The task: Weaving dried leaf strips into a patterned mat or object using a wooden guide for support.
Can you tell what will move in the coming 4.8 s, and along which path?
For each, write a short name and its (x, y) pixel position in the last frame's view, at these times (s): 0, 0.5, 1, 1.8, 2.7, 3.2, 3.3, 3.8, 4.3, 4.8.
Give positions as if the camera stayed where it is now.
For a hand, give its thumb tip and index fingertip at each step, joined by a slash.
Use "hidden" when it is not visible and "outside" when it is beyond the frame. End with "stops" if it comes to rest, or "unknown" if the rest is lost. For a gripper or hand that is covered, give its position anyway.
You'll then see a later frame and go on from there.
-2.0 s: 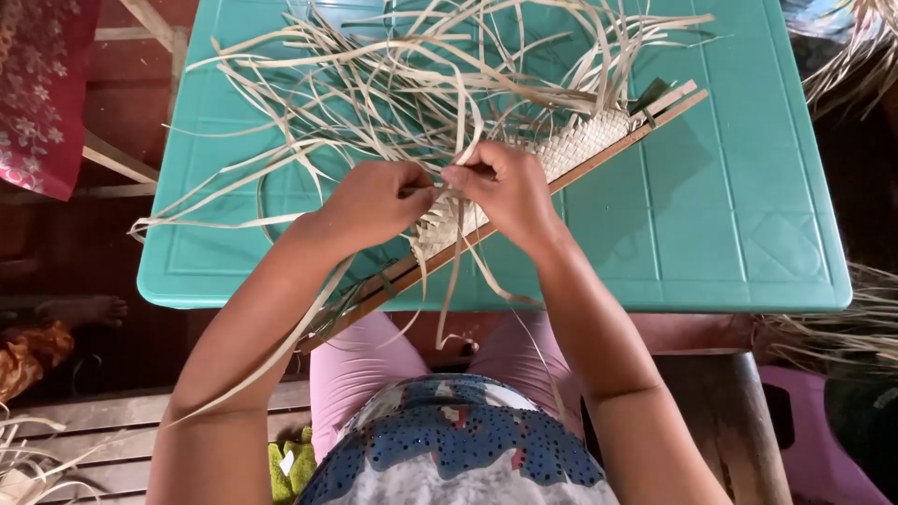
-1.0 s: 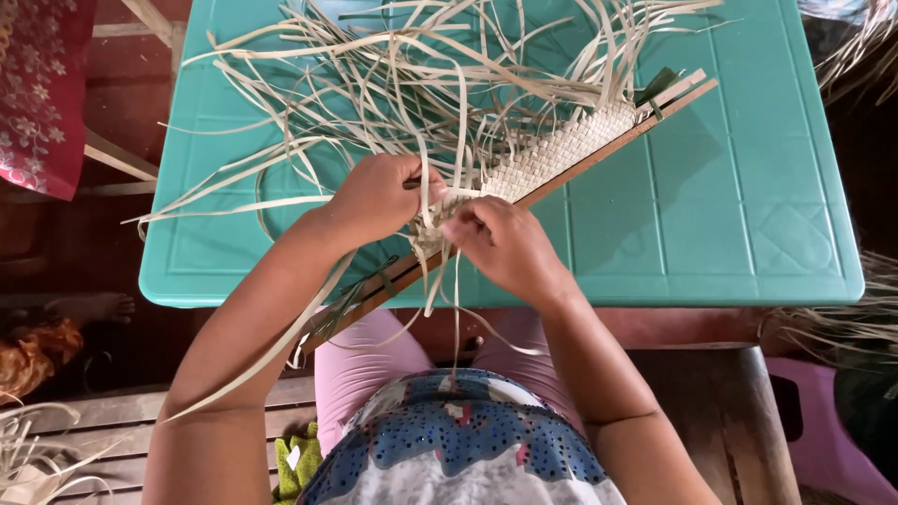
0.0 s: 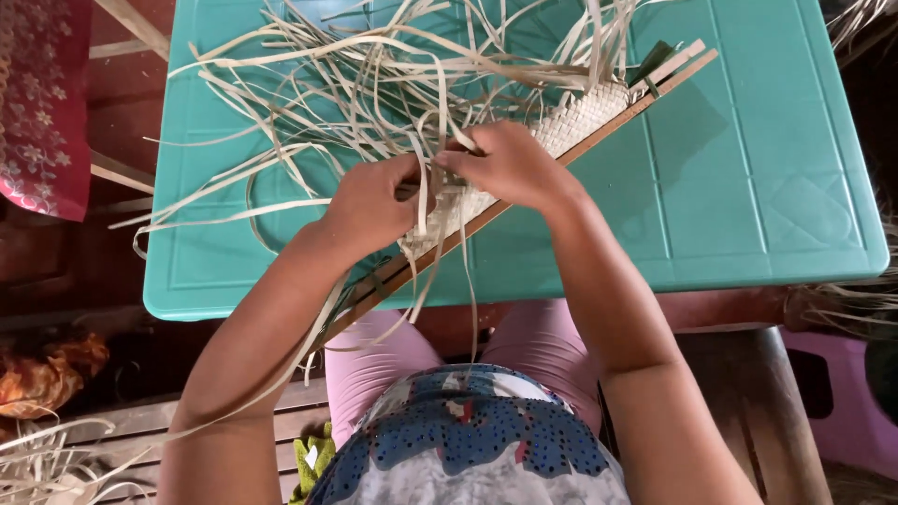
partly woven mat of dried leaf strips: (470, 119) (476, 165) (480, 158) (480, 165) (487, 155) (489, 156) (493, 155) (493, 148) (479, 159) (477, 153)
left hand: (426, 190)/(416, 200) (432, 195)/(430, 201) (433, 189)/(420, 198) (438, 194)/(421, 207) (455, 188)/(438, 204) (445, 182)/(412, 200) (451, 182)/(417, 198) (445, 192)/(423, 200) (453, 194)/(420, 197) (455, 194)/(418, 207)
right hand: (451, 157)/(457, 170) (433, 226)/(439, 216) (448, 234)/(458, 263) (527, 41)/(505, 45) (440, 235)/(450, 232) (468, 239)/(471, 241) (458, 233)/(475, 255) (476, 184)/(471, 187) (493, 142)/(483, 140) (475, 183)/(485, 178)

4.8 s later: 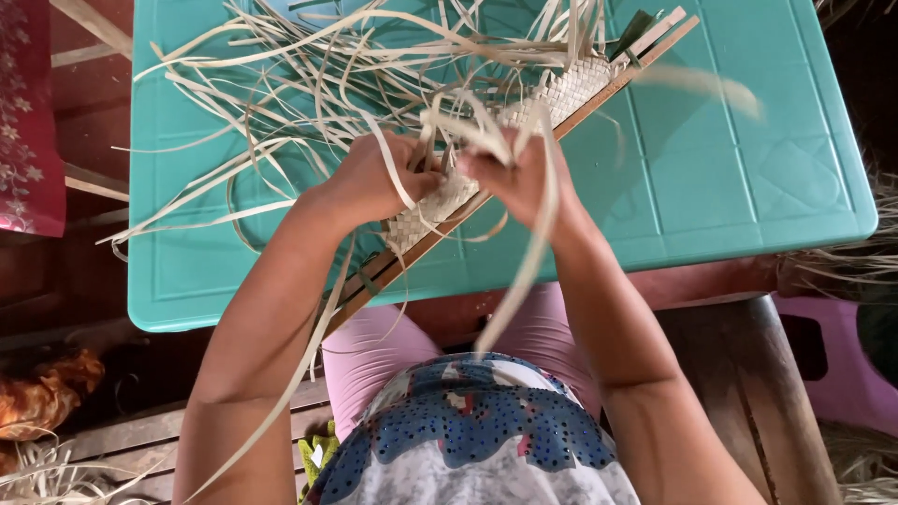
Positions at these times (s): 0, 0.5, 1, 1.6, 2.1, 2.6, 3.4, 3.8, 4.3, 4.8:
partly woven mat of dried leaf strips: (460, 137) (468, 138) (475, 142) (449, 139) (447, 137) (400, 128) (395, 131) (452, 107) (439, 70) (420, 95)
left hand: (442, 182)/(405, 198) (455, 177)/(404, 186) (477, 131)/(469, 138) outside (286, 290)/(283, 301) (445, 258)/(441, 173) (123, 196)/(132, 212) (434, 163)/(425, 159) (410, 170)/(416, 172) (405, 110)/(394, 111)
right hand: (461, 169)/(471, 163) (440, 214)/(443, 201) (427, 223)/(442, 188) (484, 325)/(455, 242) (534, 265)/(527, 263) (479, 323)/(460, 327) (516, 284)/(520, 261) (498, 168)/(495, 158) (457, 152)/(453, 150) (448, 154)/(454, 162)

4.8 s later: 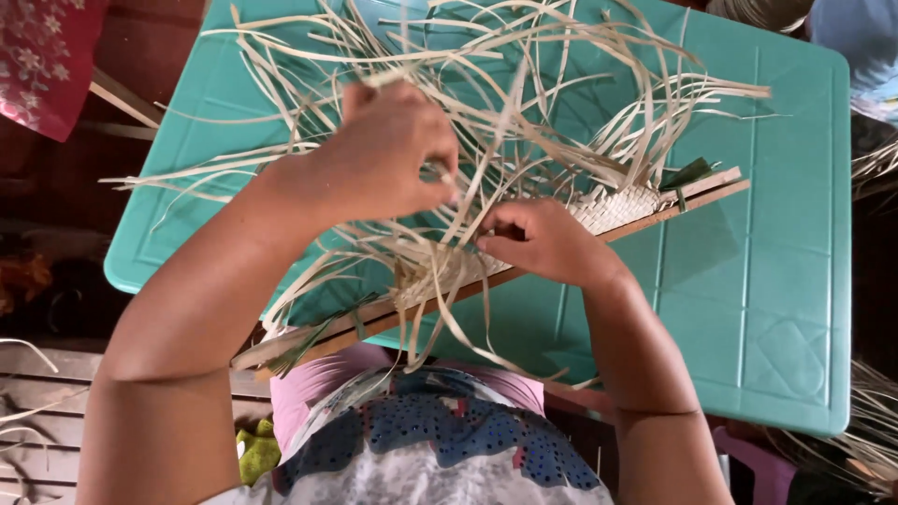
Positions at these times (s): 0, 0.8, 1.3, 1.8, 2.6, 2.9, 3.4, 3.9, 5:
partly woven mat of dried leaf strips: (477, 203) (474, 251) (467, 297) (471, 228) (499, 219) (502, 211) (481, 219) (471, 200) (475, 232)
left hand: (454, 190)/(442, 184) (473, 255)/(425, 267) (487, 253)/(487, 222) (355, 209)/(347, 242) (439, 244)/(425, 248) (436, 250)/(423, 247) (426, 250)/(420, 250) (434, 251)/(426, 249) (437, 250)/(435, 243)
right hand: (478, 241)/(480, 247) (491, 209)/(471, 217) (257, 148)/(241, 156) (484, 254)/(481, 244) (487, 257)/(485, 245) (509, 289)/(511, 273) (521, 275)/(515, 269) (443, 229)/(453, 231) (400, 330)/(398, 334)

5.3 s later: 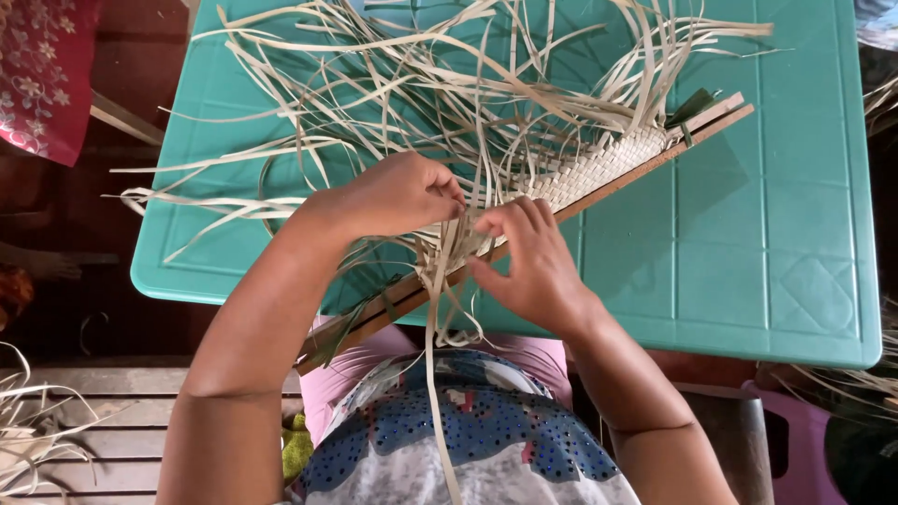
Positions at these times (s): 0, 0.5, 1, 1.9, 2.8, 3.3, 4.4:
partly woven mat of dried leaf strips: (494, 175) (495, 174) (487, 154) (489, 149) (501, 166) (505, 168) (510, 164)
left hand: (464, 210)/(453, 218) (465, 211)/(458, 222) (459, 215)/(438, 220) (460, 205)/(451, 219) (475, 209)/(450, 222) (467, 214)/(449, 224) (492, 209)/(456, 225)
right hand: (468, 263)/(480, 229) (470, 231)/(476, 222) (483, 184)/(480, 179) (473, 183)/(487, 195) (479, 250)/(485, 219) (539, 99)/(543, 101) (493, 258)/(512, 245)

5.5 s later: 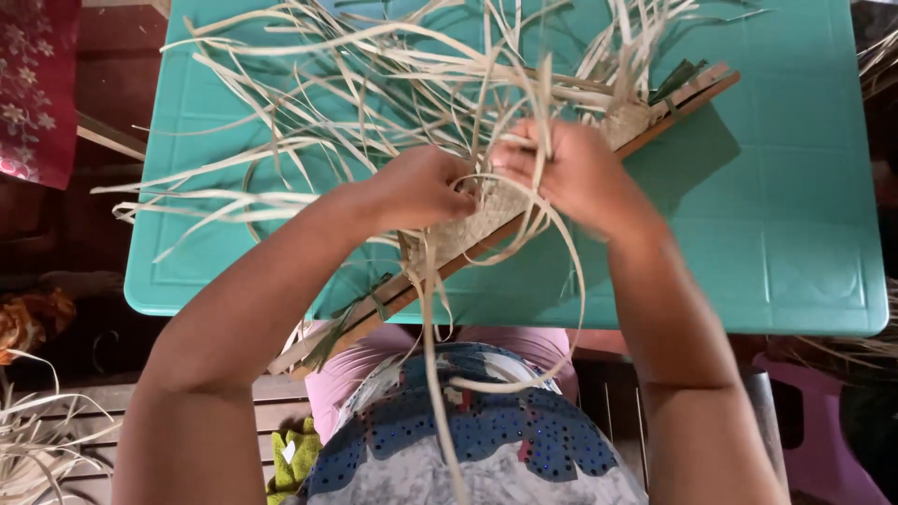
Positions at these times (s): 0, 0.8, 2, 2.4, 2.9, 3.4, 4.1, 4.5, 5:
partly woven mat of dried leaf strips: (484, 154) (494, 155) (501, 157) (494, 149) (466, 161) (462, 162) (524, 191) (483, 164) (469, 155)
left hand: (475, 197)/(448, 210) (470, 195)/(455, 214) (403, 41)/outside (516, 266)/(542, 244) (497, 284)/(495, 278) (519, 286)/(514, 280) (466, 133)/(475, 177) (359, 207)/(363, 209) (180, 135)/(171, 120)
right hand: (505, 155)/(501, 155) (463, 251)/(489, 225) (619, 280)/(606, 267) (659, 332)/(600, 395) (481, 193)/(493, 192) (472, 176)/(508, 181) (353, 98)/(338, 133) (490, 155)/(487, 167) (480, 188)/(485, 196)

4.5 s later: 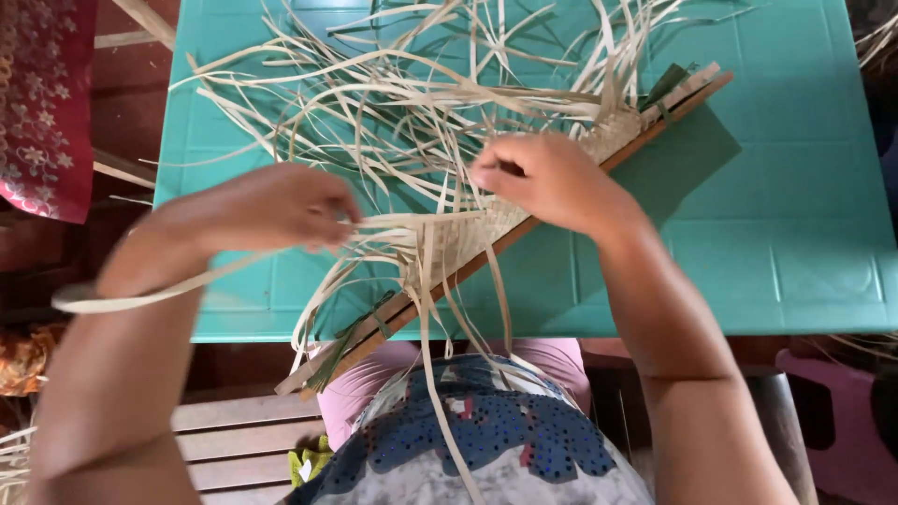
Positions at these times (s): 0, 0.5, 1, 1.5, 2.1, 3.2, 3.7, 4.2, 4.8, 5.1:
partly woven mat of dried leaf strips: (470, 182) (459, 173) (467, 155) (464, 152) (473, 171) (483, 173) (471, 177) (470, 161) (487, 171) (494, 171)
left hand: (351, 232)/(357, 233) (182, 171)/(174, 156) (441, 206)/(431, 212) (435, 215)/(436, 213) (435, 206)/(439, 217) (440, 218)/(439, 224) (444, 219)/(437, 226) (455, 212)/(443, 221) (453, 207)/(430, 225) (459, 215)/(425, 227)
right hand: (476, 174)/(475, 185) (469, 206)/(476, 213) (469, 208)/(471, 204) (466, 184)/(464, 195) (444, 242)/(452, 243) (430, 288)/(464, 272) (477, 142)/(485, 152) (454, 193)/(461, 191) (472, 283)/(479, 289) (478, 258)/(485, 235)

